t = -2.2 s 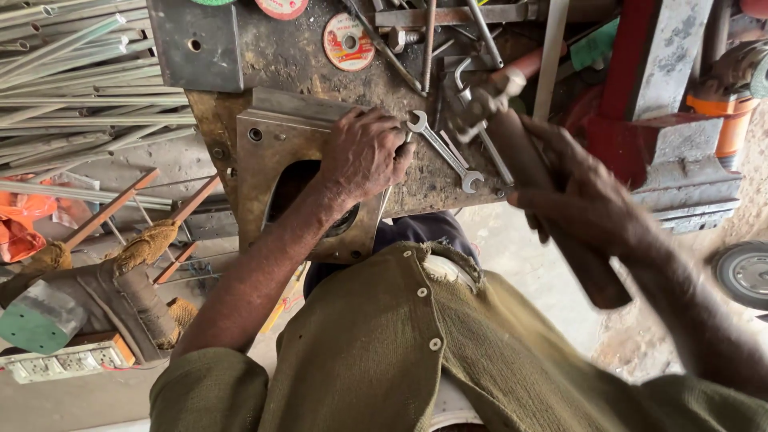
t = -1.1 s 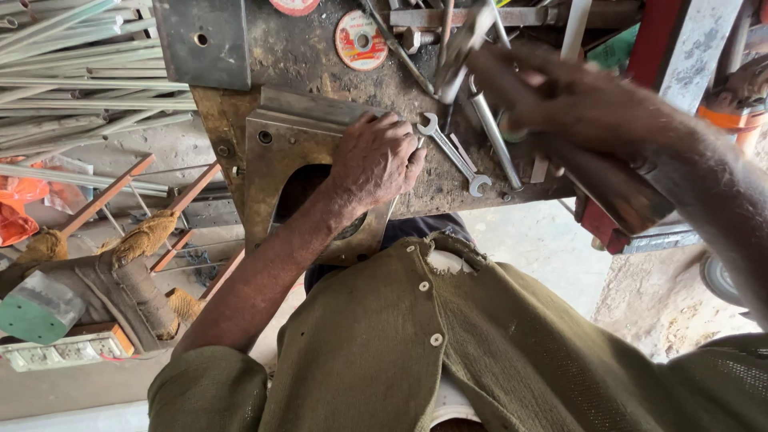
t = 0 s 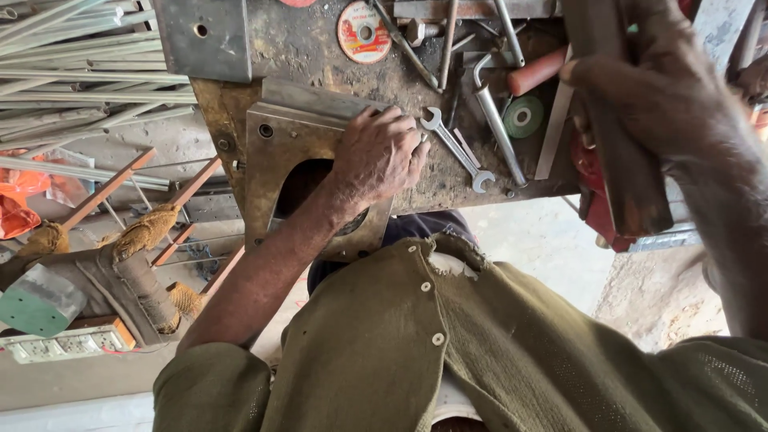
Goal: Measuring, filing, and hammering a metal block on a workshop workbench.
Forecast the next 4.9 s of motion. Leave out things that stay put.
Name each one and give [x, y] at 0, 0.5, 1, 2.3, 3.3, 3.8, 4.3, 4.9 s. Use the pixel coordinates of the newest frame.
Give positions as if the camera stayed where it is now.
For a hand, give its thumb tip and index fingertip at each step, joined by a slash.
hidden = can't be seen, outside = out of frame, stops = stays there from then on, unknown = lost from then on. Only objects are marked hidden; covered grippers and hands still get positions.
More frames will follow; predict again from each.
ball-peen hammer: [612, 90] [580, 143] [572, 147] [567, 142] [576, 153] [555, 160] [550, 163] [548, 161]
thin metal punch rod: [412, 162] [406, 176] [405, 177] [411, 177] [412, 174] [410, 172] stops
left hand: [427, 148]/[411, 145] [432, 139]/[413, 142] [429, 132]/[409, 137] [433, 133]/[414, 133] [437, 143]/[414, 140] stops
right hand: [567, 82]/[594, 0] [549, 140]/[571, 54] [537, 146]/[553, 63] [526, 144]/[535, 67] [530, 168]/[525, 74] [511, 173]/[502, 84] [506, 180]/[490, 88] [507, 176]/[491, 85]

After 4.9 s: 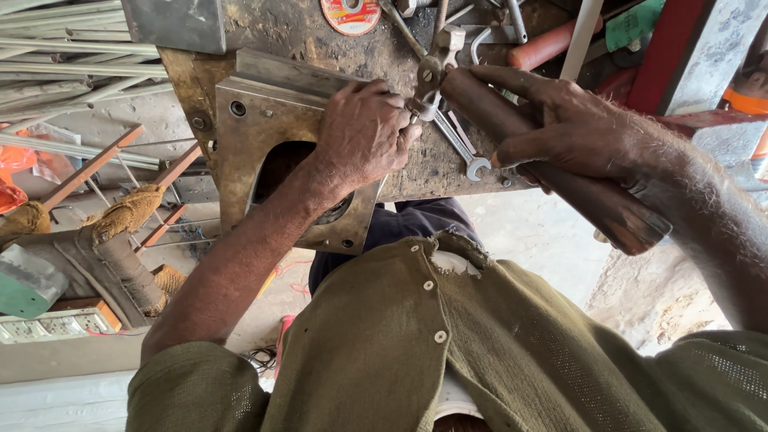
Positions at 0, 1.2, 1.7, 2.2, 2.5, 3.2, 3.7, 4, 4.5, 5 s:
ball-peen hammer: [534, 149] [560, 81] [533, 81] [492, 95] [492, 95] [492, 95] [492, 95] [492, 95] [574, 49] [618, 309]
square metal block with cutout: [300, 166] [308, 182] [308, 182] [308, 182] [297, 189] [303, 176] [302, 189] [312, 171] [340, 224] [340, 224]
thin metal punch rod: [395, 156] [429, 149] [192, 243] [200, 258] [187, 275] [142, 131] [190, 223] [207, 256] [226, 292] [389, 313]
left hand: [418, 130]/[402, 124] [430, 97]/[413, 108] [206, 221]/[219, 228] [185, 237]/[215, 233] [167, 229]/[198, 227] [151, 116]/[164, 121] [178, 88]/[194, 99] [132, 110]/[159, 105] [225, 286]/[229, 277] [381, 315]/[375, 305]
right hand: [492, 165]/[478, 67] [537, 107]/[577, 16] [526, 80]/[521, 34] [392, 166]/[393, 117] [311, 187]/[305, 108] [345, 164]/[389, 123] [355, 173]/[402, 162] [366, 156]/[412, 145] [562, 52]/[609, 24] [599, 246]/[578, 212]

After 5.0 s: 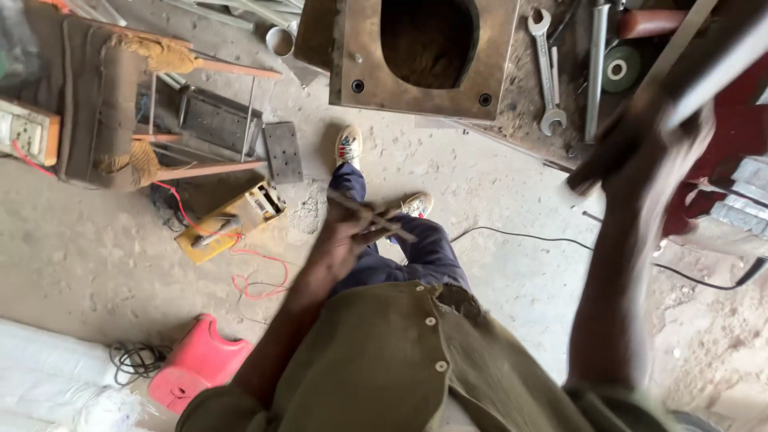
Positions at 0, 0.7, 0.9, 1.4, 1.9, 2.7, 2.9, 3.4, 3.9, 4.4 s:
ball-peen hammer: [678, 102] [493, 261] [487, 243] [485, 223] [499, 182] [495, 147] [492, 148] [571, 172] [532, 187] outside
thin metal punch rod: [372, 216] [422, 90] [402, 69] [407, 51] [411, 58] [408, 68] [409, 68] [410, 67] [414, 83] hidden
left hand: [365, 211]/[363, 201] [441, 95]/[423, 77] [423, 75]/[408, 56] [413, 54]/[402, 36] [410, 54]/[404, 38] [403, 55]/[406, 55] [404, 56]/[406, 55] [407, 52]/[406, 48] [429, 80]/[428, 80] [287, 179]/[292, 176]
right hand: [652, 100]/[630, 96] [476, 259]/[487, 262] [474, 242]/[485, 245] [470, 223]/[481, 226] [512, 173]/[501, 184] [501, 120]/[487, 140] [497, 121]/[482, 140] [610, 147]/[577, 144] [540, 161]/[534, 169] outside

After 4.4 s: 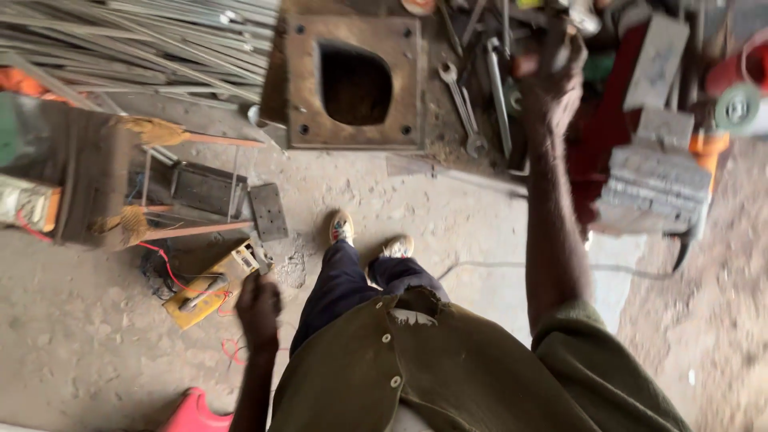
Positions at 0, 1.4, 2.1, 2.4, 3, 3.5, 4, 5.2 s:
ball-peen hammer: [550, 72] [557, 122] stops
square metal block with cutout: [355, 83] [360, 158] [354, 170] [359, 157] [356, 173] [338, 158] [343, 135] [359, 130]
thin metal punch rod: hidden [487, 181] [440, 195] [452, 165] [334, 63] [308, 38] [480, 143] [500, 154]
left hand: [268, 279]/[273, 276] [347, 76]/[351, 47] [331, 115]/[382, 75] [319, 119]/[362, 56] [331, 194]/[279, 175] [330, 187]/[289, 175] [345, 24]/outside [369, 2]/outside
right hand: [538, 75]/[571, 29] [478, 160]/[473, 157] [441, 174]/[433, 172] [459, 143]/[448, 143] [338, 61]/[329, 49] [313, 80]/[315, 48] [477, 149]/[480, 134] [444, 142]/[436, 126]

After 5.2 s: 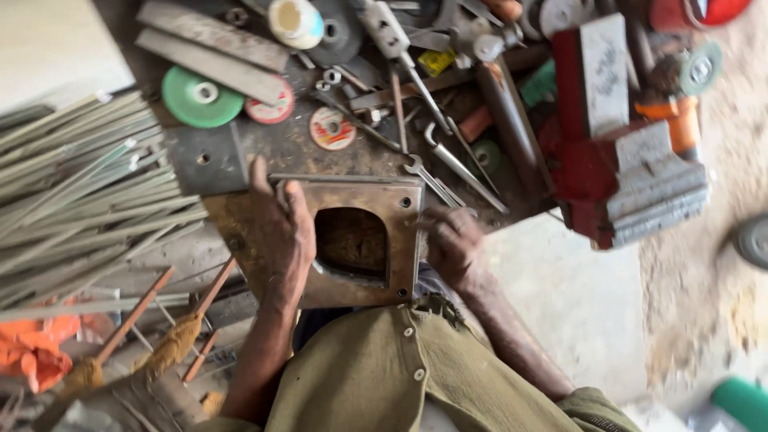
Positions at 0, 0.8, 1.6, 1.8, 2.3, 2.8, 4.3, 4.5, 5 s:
square metal block with cutout: [348, 240] [338, 238] [333, 245] [339, 247] [351, 245] [358, 239] [373, 249] stops
flat steel ruler: hidden hidden hidden hidden hidden [570, 137] [485, 177] [464, 169] [450, 147]
left hand: [293, 182]/[257, 160] [323, 178]/[288, 147] [325, 193]/[280, 165] [325, 199]/[279, 166] [317, 198]/[277, 166] [311, 193]/[271, 163] [355, 186]/[353, 169] [346, 169]/[345, 155] [345, 143]/[343, 132]
right hand: [433, 229]/[419, 226] [495, 260]/[491, 254] [522, 115]/[540, 114] [522, 103]/[532, 97] [518, 99]/[525, 96] [581, 140]/[577, 139] [545, 175]/[536, 158] [517, 165]/[514, 160] [488, 146]/[486, 142]

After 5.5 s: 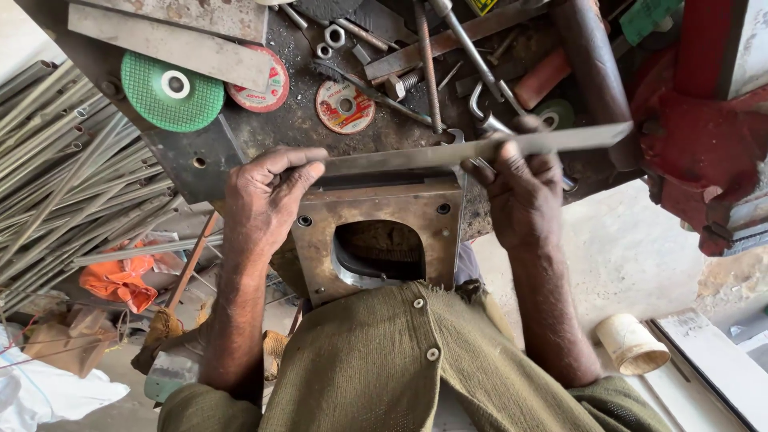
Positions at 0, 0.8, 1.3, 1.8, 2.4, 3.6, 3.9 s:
flat steel ruler: [470, 151] [298, 131] [282, 143] [267, 149] [282, 158] [275, 156] [281, 159]
left hand: [322, 169]/[321, 154] [248, 135]/[270, 113] [201, 144]/[218, 131] [187, 148]/[206, 138] [200, 159]/[218, 148] [206, 156]/[219, 146] [212, 151]/[224, 145]
right hand: [513, 143]/[517, 125] [333, 124]/[323, 105] [432, 135]/[424, 123] [422, 148]/[411, 136] [424, 150]/[419, 142] [431, 147]/[424, 143] [483, 129]/[479, 113]

